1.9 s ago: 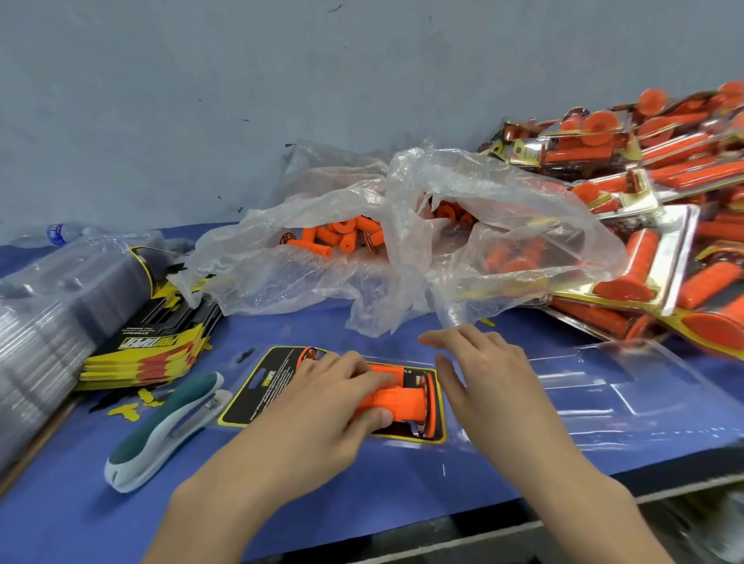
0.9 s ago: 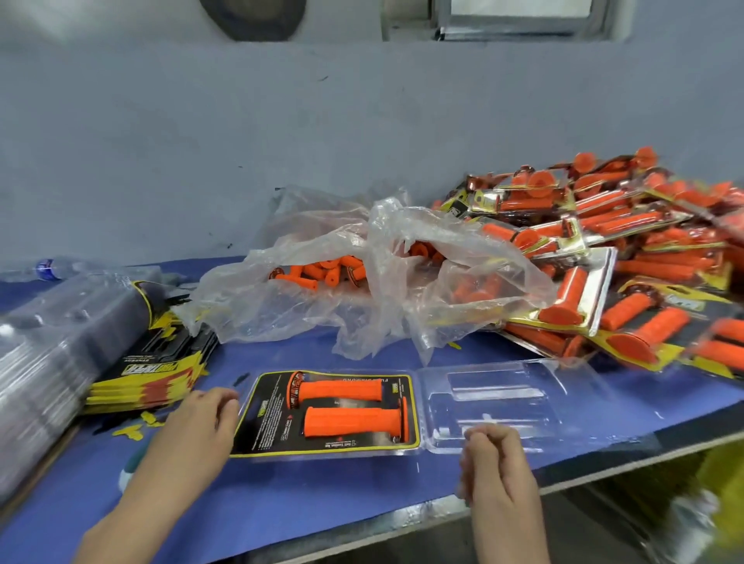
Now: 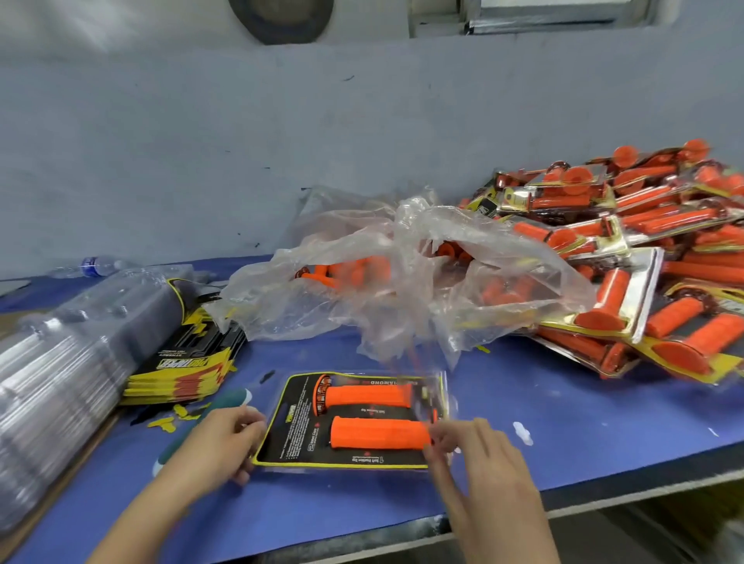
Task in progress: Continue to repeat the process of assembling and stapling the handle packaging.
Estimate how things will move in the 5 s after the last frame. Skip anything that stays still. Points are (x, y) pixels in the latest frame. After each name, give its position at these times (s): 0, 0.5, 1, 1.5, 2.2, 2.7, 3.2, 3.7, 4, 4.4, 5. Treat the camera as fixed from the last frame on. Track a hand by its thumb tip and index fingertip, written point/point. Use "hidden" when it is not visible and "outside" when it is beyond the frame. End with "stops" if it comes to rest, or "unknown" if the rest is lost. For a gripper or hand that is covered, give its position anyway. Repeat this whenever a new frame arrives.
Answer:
clear clamshell pack with printed card and orange grips: (352, 421) (350, 399) (354, 401) (383, 397) (363, 403) (355, 407) (368, 398) (362, 400) (358, 400) (356, 402) (349, 415)
orange flanged handlebar grip: (381, 434) (386, 413) (384, 412) (415, 402) (396, 413) (366, 424) (352, 413) (347, 413) (341, 409) (339, 414) (326, 431)
left hand: (257, 426)/(266, 436) (372, 448)/(373, 423) (380, 428)/(376, 435) (322, 424)/(312, 432) (350, 444)/(366, 444) (325, 426)/(327, 438) (355, 450)/(358, 441) (351, 465)/(344, 469) (367, 455)/(363, 454) (363, 462)/(340, 470) (332, 487)/(283, 494)
right hand: (428, 440)/(426, 439) (438, 440)/(413, 433) (423, 432)/(434, 439) (467, 419)/(475, 413) (413, 433)/(421, 448) (409, 458)/(415, 433) (376, 449)/(385, 452) (379, 449)/(391, 448) (374, 446)/(385, 449) (366, 462)/(382, 452) (393, 448)/(390, 443)

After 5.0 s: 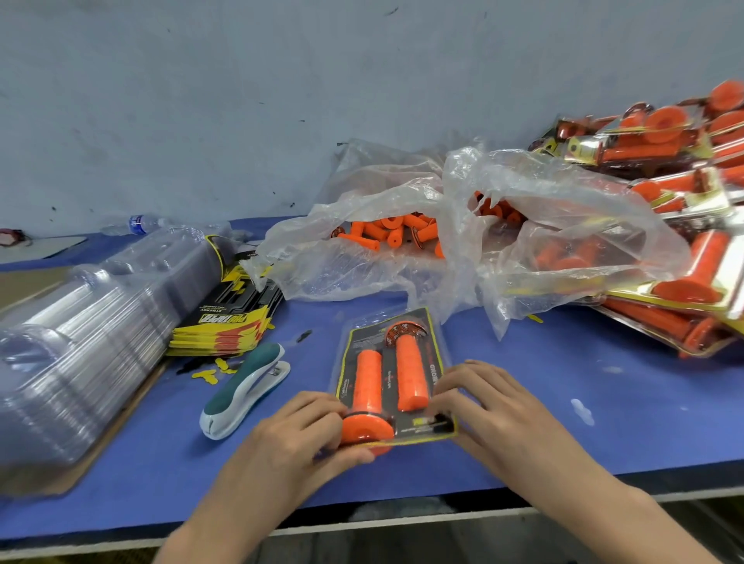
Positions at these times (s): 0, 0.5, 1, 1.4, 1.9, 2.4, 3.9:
clear clamshell pack with printed card and orange grips: (392, 378) (412, 387) (401, 382) (385, 380) (388, 381) (389, 386) (369, 368)
orange flanged handlebar grip: (367, 393) (374, 377) (357, 367) (352, 361) (356, 356) (387, 342) (400, 381)
left hand: (374, 450)/(323, 452) (348, 475)/(361, 454) (319, 432)/(303, 439) (290, 417)/(281, 425) (319, 425)/(328, 397) (291, 393)/(327, 382) (385, 406)/(386, 409)
right hand: (438, 415)/(435, 410) (378, 441)/(390, 452) (378, 408)/(405, 415) (415, 411)/(436, 421) (442, 425)/(450, 430) (463, 419)/(436, 422) (413, 402)/(414, 399)

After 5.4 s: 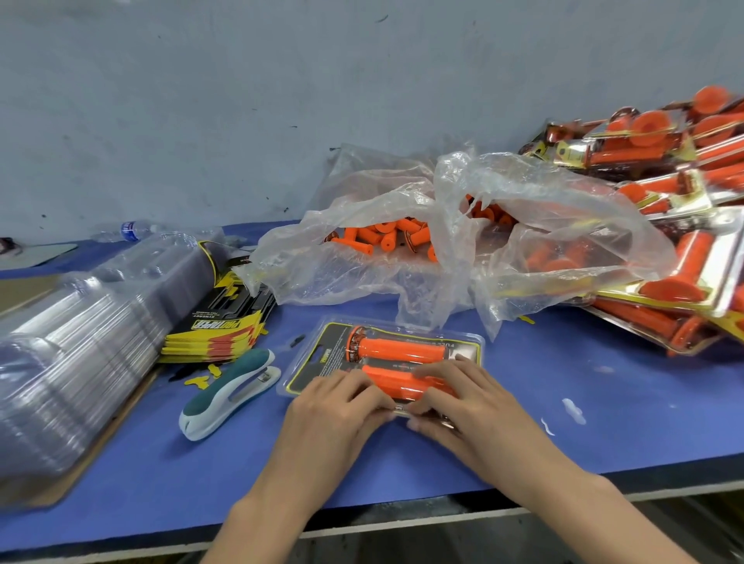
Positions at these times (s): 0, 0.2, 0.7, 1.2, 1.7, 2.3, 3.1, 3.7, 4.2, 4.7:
clear clamshell pack with printed card and orange grips: (384, 367) (394, 367) (387, 366) (407, 355) (411, 353) (406, 358) (406, 359) (405, 362) (410, 378) (360, 415)
orange flanged handlebar grip: (407, 385) (408, 384) (407, 385) (414, 373) (415, 371) (412, 377) (396, 370) (412, 381) (383, 384) (327, 400)
teal and white stapler: (229, 393) (229, 393) (232, 387) (325, 431) (327, 435) (367, 426) (369, 437) (241, 401) (238, 396) (238, 396)
left hand: (392, 411)/(382, 411) (356, 406)/(341, 403) (254, 384)/(227, 378) (325, 362)/(342, 382) (356, 371)/(355, 430) (390, 369)/(397, 425) (394, 373)/(396, 426) (251, 352)/(236, 385) (352, 388)/(359, 403) (339, 346)/(349, 346)
right hand: (412, 417)/(421, 413) (416, 417)/(423, 416) (420, 419)/(417, 417) (416, 405)/(409, 397) (418, 407)/(407, 391) (416, 413)/(419, 409) (403, 412)/(405, 379) (407, 402)/(414, 402) (357, 427)/(353, 414) (437, 417)/(423, 398)

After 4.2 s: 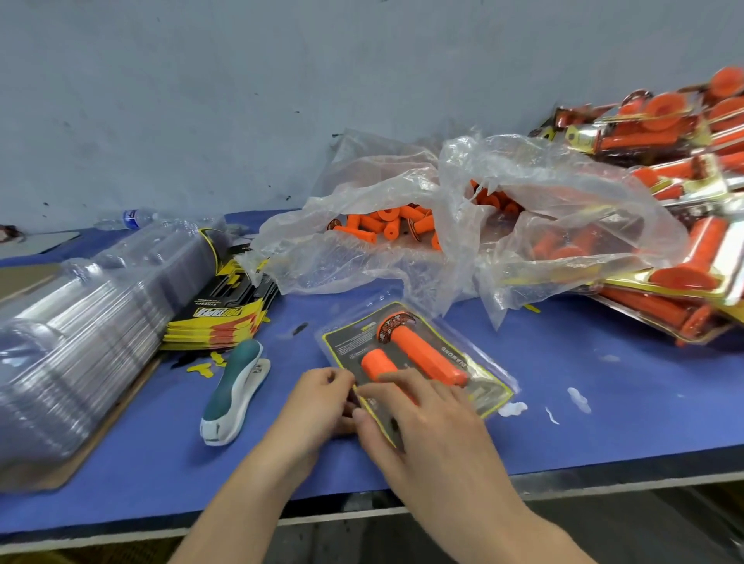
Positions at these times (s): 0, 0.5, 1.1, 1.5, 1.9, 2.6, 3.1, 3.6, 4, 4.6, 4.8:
clear clamshell pack with printed card and orange grips: (413, 366) (362, 403) (383, 363) (383, 365) (366, 360) (375, 361) (383, 366) (379, 373) (378, 373) (386, 365) (388, 363)
orange flanged handlebar grip: (386, 372) (329, 388) (348, 350) (350, 344) (337, 335) (355, 334) (365, 335) (366, 336) (368, 335) (366, 329) (372, 327)
teal and white stapler: (235, 392) (235, 392) (235, 392) (235, 392) (235, 392) (235, 392) (235, 392) (235, 392) (235, 392) (240, 372) (241, 376)
left hand: (354, 376)/(361, 390) (341, 334)/(352, 334) (357, 398)/(360, 398) (346, 405)/(317, 404) (322, 390)/(297, 393) (369, 398)/(364, 399) (343, 403)/(353, 396) (338, 394)/(340, 396) (344, 403)/(347, 403) (266, 357)/(244, 334) (259, 376)/(236, 374)
right hand: (359, 415)/(356, 401) (440, 405)/(426, 386) (417, 387)/(417, 390) (407, 396)/(424, 403) (426, 398)/(446, 404) (423, 404)/(418, 404) (410, 422)/(410, 417) (495, 393)/(470, 372) (461, 391)/(441, 383) (437, 430)/(402, 429) (441, 422)/(401, 424)

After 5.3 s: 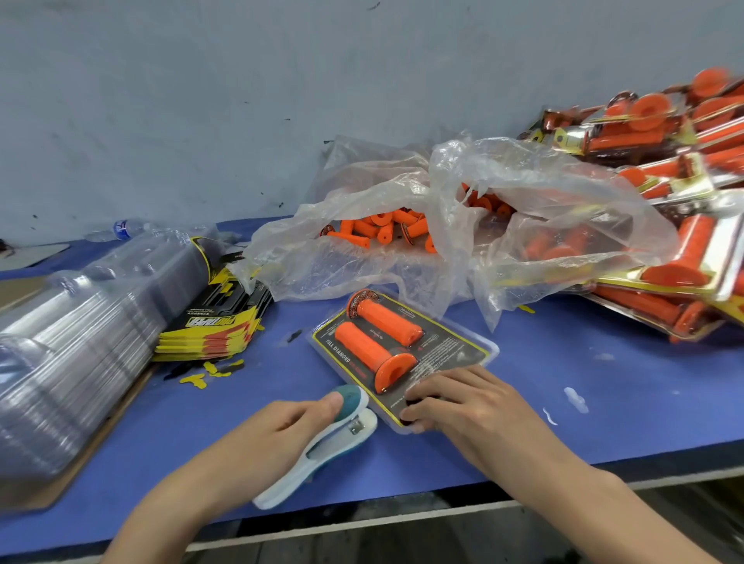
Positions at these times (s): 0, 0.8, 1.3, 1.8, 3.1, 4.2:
clear clamshell pack with printed card and orange grips: (402, 356) (401, 353) (402, 354) (404, 354) (385, 334) (417, 323)
orange flanged handlebar grip: (386, 320) (389, 321) (388, 323) (391, 325) hidden (401, 310)
teal and white stapler: (319, 445) (356, 426) (359, 437) (355, 437) (246, 409) (246, 409)
left hand: (339, 393)/(354, 428) (389, 358)/(396, 434) (396, 370)/(394, 446) (395, 374)/(387, 441) (377, 349)/(367, 338) (351, 322)/(402, 331)
right hand: (416, 426)/(410, 423) (413, 414)/(406, 415) (401, 439)/(400, 388) (400, 427)/(400, 392) (408, 315)/(395, 298) (505, 297)/(460, 328)

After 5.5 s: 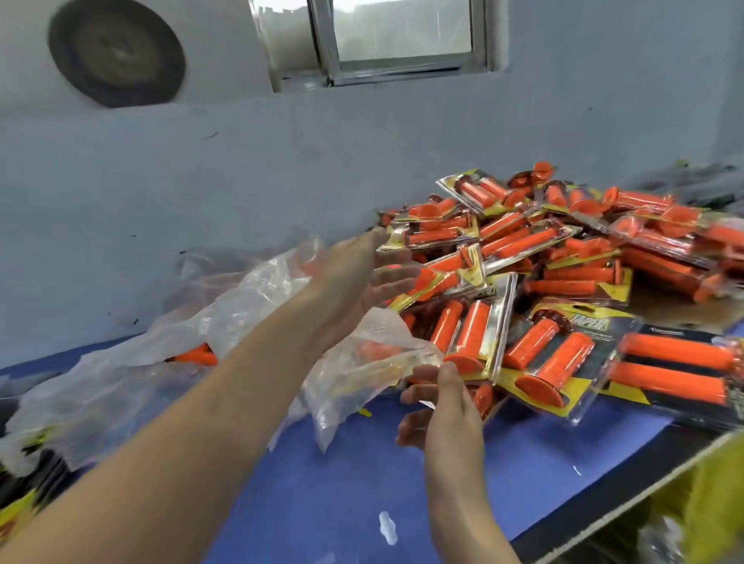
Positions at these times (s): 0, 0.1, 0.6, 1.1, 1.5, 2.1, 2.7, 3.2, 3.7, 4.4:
left hand: (386, 233)/(393, 240) (342, 235)/(364, 249) outside outside outside outside outside outside outside unknown
right hand: (447, 363)/(407, 371) (424, 368)/(385, 377) (106, 545)/(126, 545) outside outside outside outside outside outside outside

